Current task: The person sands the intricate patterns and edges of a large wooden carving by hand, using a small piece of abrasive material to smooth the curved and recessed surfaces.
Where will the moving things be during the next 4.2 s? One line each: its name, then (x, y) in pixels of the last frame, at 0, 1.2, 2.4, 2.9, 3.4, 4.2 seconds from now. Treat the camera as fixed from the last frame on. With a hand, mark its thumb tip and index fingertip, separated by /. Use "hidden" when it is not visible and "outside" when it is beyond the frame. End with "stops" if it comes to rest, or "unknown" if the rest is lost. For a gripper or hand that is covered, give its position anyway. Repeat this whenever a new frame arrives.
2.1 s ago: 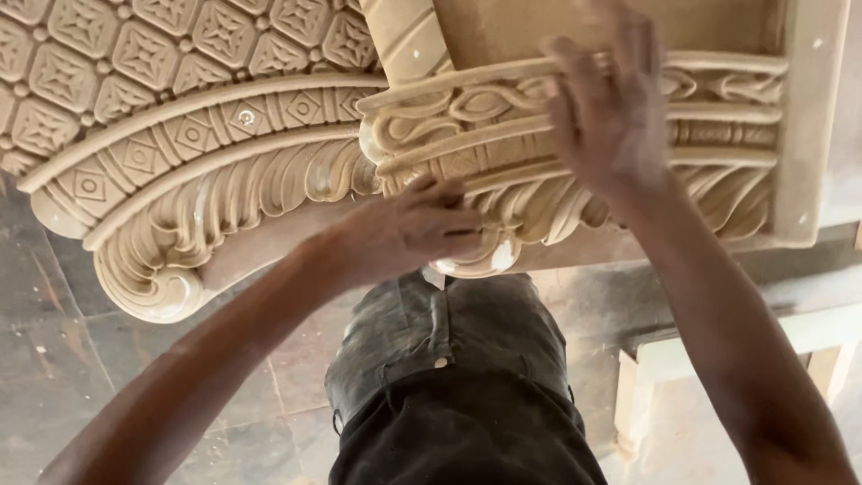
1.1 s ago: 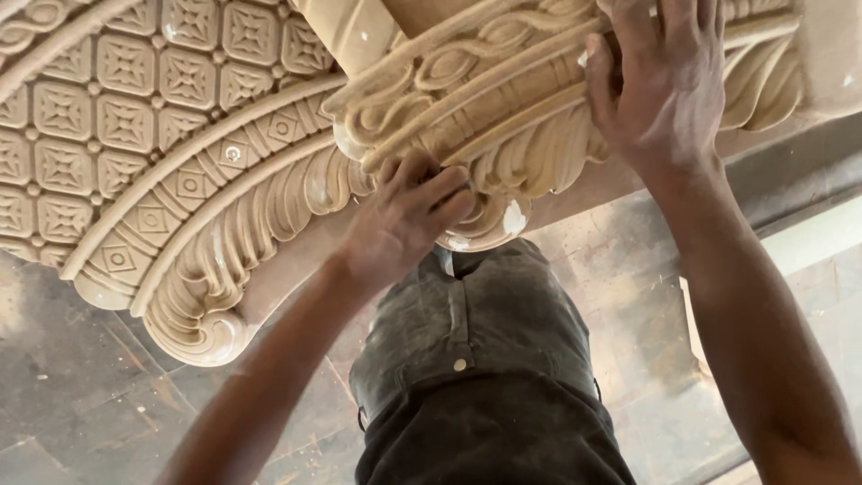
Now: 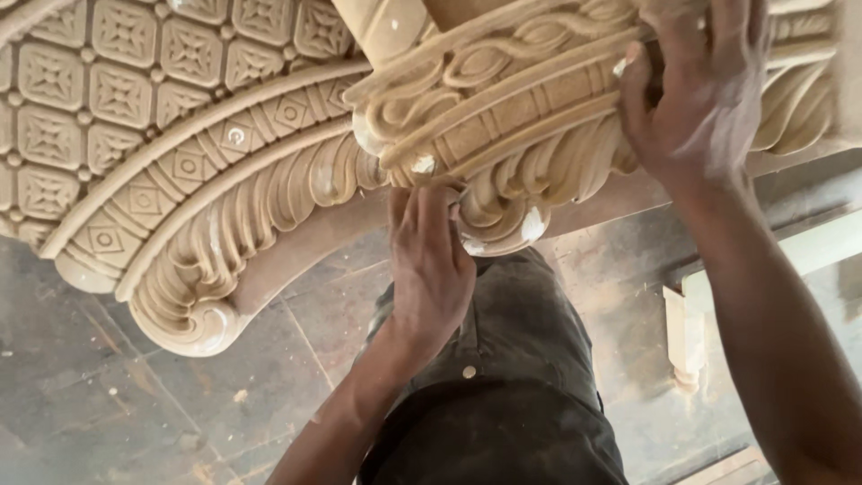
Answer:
small folded dark sandpaper piece: (455, 210) hidden hidden (477, 203) (430, 167) (559, 230)
left hand: (441, 223)/(454, 199) (447, 246)/(469, 243) (475, 217)/(512, 217) (471, 226)/(507, 232) (417, 168)/(426, 176) (463, 152)/(459, 134)
right hand: (659, 62)/(668, 20) (664, 73)/(664, 27) (652, 69)/(652, 52) (654, 72)/(652, 55) (625, 53)/(629, 43) (554, 252)/(540, 249)

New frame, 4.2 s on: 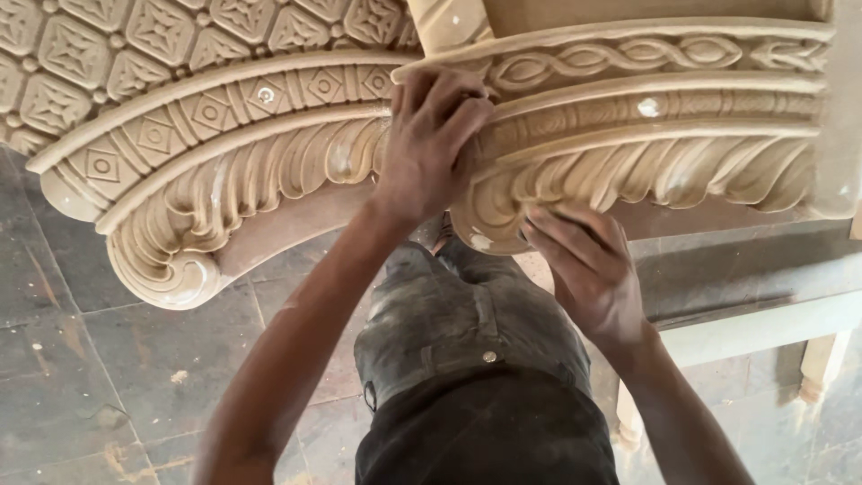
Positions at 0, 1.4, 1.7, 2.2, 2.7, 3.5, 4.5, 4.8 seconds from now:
small folded dark sandpaper piece: (555, 220) (503, 232) (631, 140) (580, 178) (538, 209) (546, 217) (530, 232) (539, 231)
left hand: (483, 131)/(485, 111) (466, 136)/(467, 121) (455, 130)/(472, 116) (476, 134)/(483, 113) (470, 138)/(486, 115) (474, 128)/(493, 107) (493, 132)/(491, 108) (475, 125)/(487, 111)
right hand: (546, 241)/(535, 234) (500, 244)/(482, 249) (638, 151)/(620, 152) (544, 233)/(527, 220) (560, 220)/(542, 212) (557, 236)/(553, 221) (563, 253)/(532, 254) (546, 254)/(512, 251)

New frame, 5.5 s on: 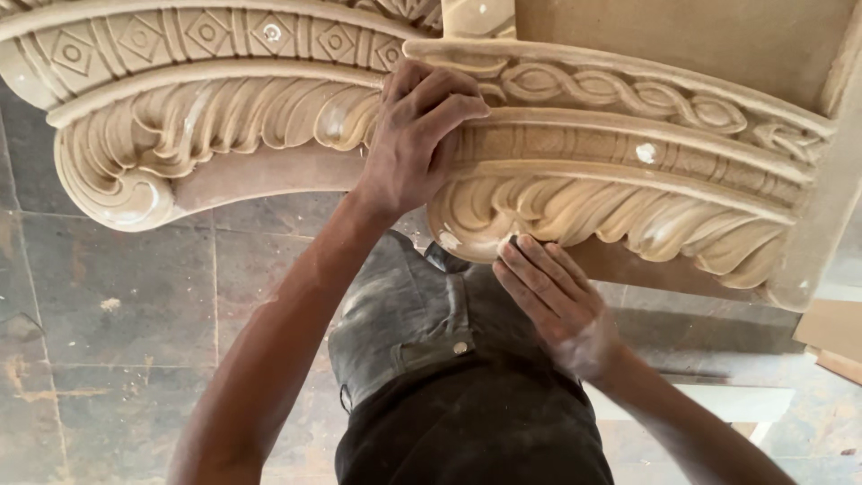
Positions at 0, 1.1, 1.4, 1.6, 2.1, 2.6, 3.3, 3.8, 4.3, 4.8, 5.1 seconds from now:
small folded dark sandpaper piece: (515, 242) (517, 285) (513, 248) (447, 235) (444, 220) (460, 237) (448, 249) (423, 197) (439, 228) (456, 242) (465, 251)
left hand: (464, 122)/(478, 111) (473, 122)/(479, 112) (466, 120)/(481, 109) (465, 117)/(479, 104) (446, 106)/(470, 72) (442, 116)/(468, 75) (439, 112)/(470, 78) (439, 112)/(467, 79) (443, 109)/(464, 78) (443, 96)/(462, 66) (443, 110)/(462, 76)
right hand: (523, 284)/(491, 262) (527, 319)/(503, 287) (549, 282)/(492, 265) (506, 294)/(458, 265) (469, 282)/(433, 241) (464, 289)/(436, 245) (460, 281)/(434, 250) (436, 249)/(424, 211) (445, 268)/(435, 229) (433, 262)/(421, 219) (463, 300)/(443, 258)

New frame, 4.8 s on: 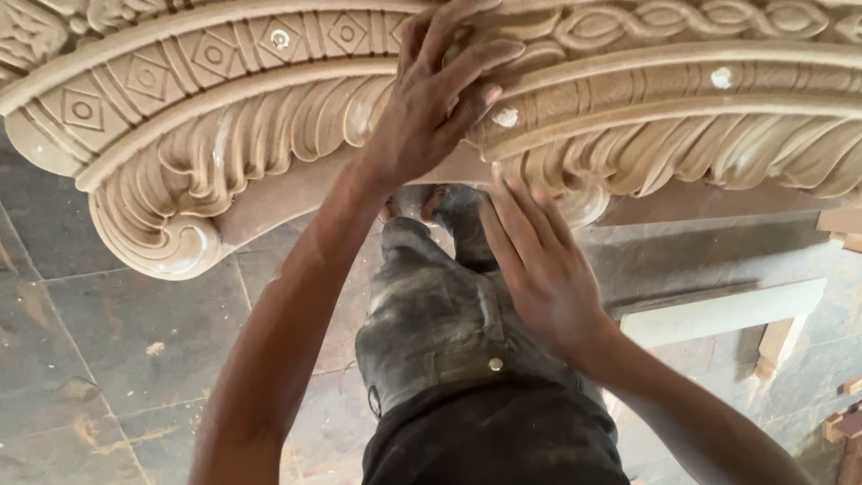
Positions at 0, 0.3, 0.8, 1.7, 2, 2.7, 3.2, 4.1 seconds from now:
small folded dark sandpaper piece: (531, 229) (540, 235) (573, 224) (632, 206) hidden hidden hidden (662, 241)
left hand: (495, 84)/(512, 50) (495, 98)/(514, 61) (497, 93)/(516, 58) (522, 93)/(538, 57) (515, 90)/(540, 55) (548, 282)/(558, 228) (562, 260)/(569, 222) (512, 278)/(549, 223)
right hand: (511, 252)/(492, 213) (546, 284)/(520, 247) (521, 267)/(494, 234) (624, 246)/(605, 223) (602, 289)/(577, 268) (571, 315)/(562, 296) (577, 347)/(578, 328) (647, 246)/(653, 210)

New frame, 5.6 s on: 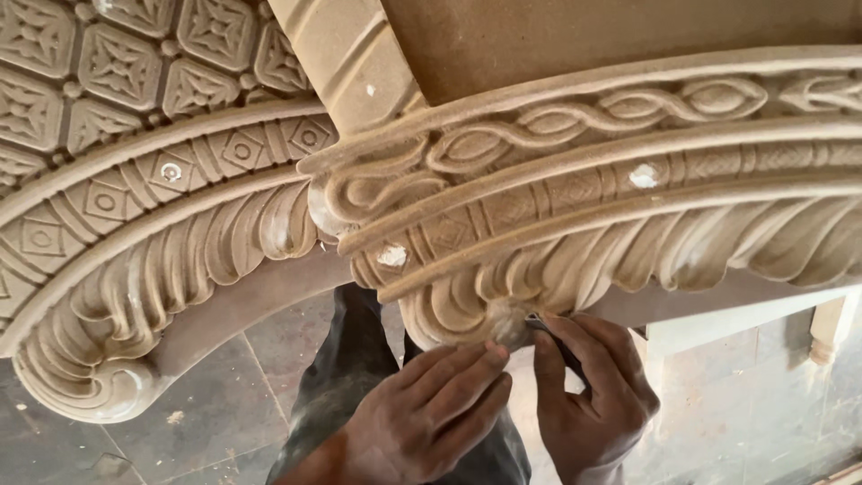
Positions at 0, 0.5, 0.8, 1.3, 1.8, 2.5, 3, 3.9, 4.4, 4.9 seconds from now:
small folded dark sandpaper piece: (555, 342) (523, 319) (559, 358) (539, 377) (511, 386) (487, 356) (526, 356) (507, 344) (462, 349) (451, 354)
left hand: (485, 412)/(499, 379) (480, 417)/(499, 390) (445, 369)/(477, 355) (405, 368)/(446, 342) (396, 368)/(433, 347) (389, 364)/(433, 341) (388, 357)/(433, 341) (402, 366)/(421, 333) (375, 357)/(386, 326) (340, 346)/(352, 320)
right hand: (540, 327)/(556, 312) (532, 313)/(540, 298) (532, 335)/(543, 316) (524, 344)/(533, 336) (502, 358)/(508, 359) (476, 358)/(484, 364) (534, 372)/(516, 370) (506, 359)/(489, 354) (467, 361)/(451, 362) (437, 327)/(433, 326)

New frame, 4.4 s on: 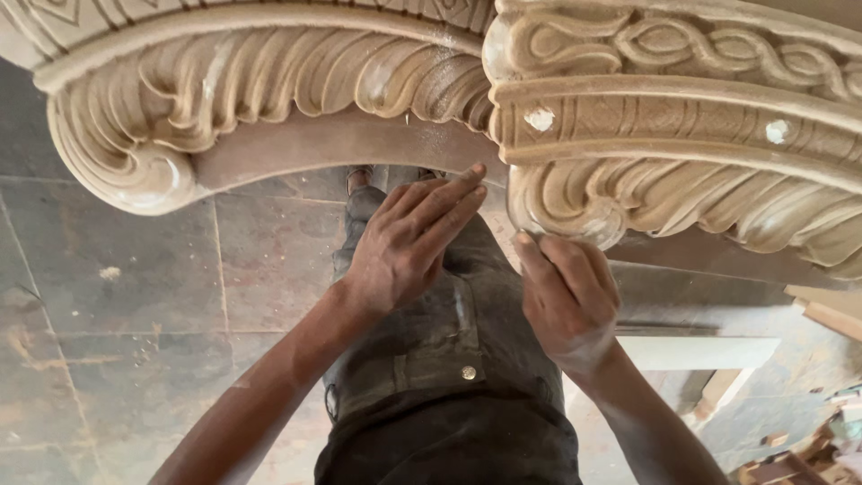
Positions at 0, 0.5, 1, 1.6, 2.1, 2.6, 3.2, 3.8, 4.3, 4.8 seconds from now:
small folded dark sandpaper piece: (531, 238) (523, 237) (515, 236) (553, 241) (551, 274) hidden hidden hidden (803, 155) outside
left hand: (442, 224)/(477, 188) (417, 199)/(452, 168) (415, 196)/(455, 164) (432, 218)/(462, 203) (441, 213)/(467, 209) (463, 228)/(485, 216) (482, 244)/(504, 225) (492, 249)/(510, 226) (563, 294)/(565, 227) (606, 309)/(644, 270)
right hand: (526, 256)/(521, 243) (514, 212)/(519, 204) (509, 198)/(517, 194) (536, 214)/(549, 207) (537, 236)/(549, 233) (548, 257)/(556, 245) (539, 228)/(539, 219) (640, 196)/(622, 182) (765, 152)/(799, 133) outside

